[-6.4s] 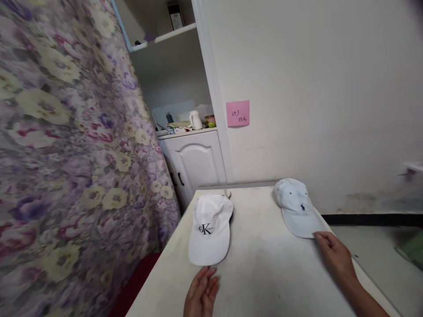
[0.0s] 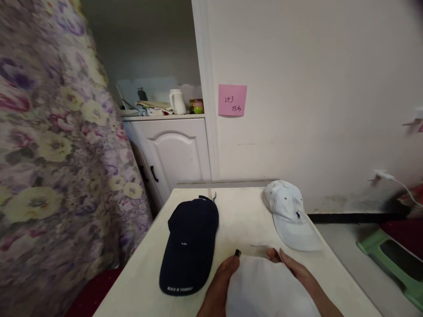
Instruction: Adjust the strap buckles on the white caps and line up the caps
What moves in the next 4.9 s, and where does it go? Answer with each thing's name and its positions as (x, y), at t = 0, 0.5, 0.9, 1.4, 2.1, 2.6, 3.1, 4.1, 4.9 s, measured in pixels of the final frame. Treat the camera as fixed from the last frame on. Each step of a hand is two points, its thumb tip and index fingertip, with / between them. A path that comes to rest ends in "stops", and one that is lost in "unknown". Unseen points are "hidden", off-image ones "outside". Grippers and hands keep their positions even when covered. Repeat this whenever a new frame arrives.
white cap with black CK logo: (270, 291) (263, 288) (259, 282) (261, 278) (259, 276) (259, 275) (259, 275) (258, 280) (262, 279)
left hand: (238, 260)/(241, 255) (230, 250)/(238, 248) (223, 253)/(227, 249) (229, 251)/(234, 245) (227, 259)/(226, 249) (226, 260)/(223, 247) (227, 268)/(225, 249) (223, 253)/(236, 243) (221, 264)/(218, 261)
right hand: (283, 257)/(276, 256) (280, 259)/(272, 246) (282, 250)/(273, 250) (282, 250)/(276, 248) (281, 250)/(272, 247) (281, 250)/(271, 247) (279, 253)/(269, 253) (279, 257)/(268, 257) (300, 266)/(284, 272)

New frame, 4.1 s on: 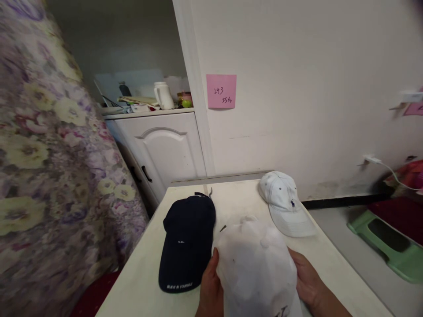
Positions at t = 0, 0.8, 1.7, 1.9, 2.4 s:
left hand: (221, 248)/(234, 238) (220, 259)/(216, 256) (218, 256)/(220, 256) (219, 252)/(225, 251) (219, 252)/(221, 248)
right hand: (275, 247)/(265, 248) (296, 254)/(281, 261) (299, 251)/(283, 259) (297, 249)/(281, 255) (291, 244)/(274, 250)

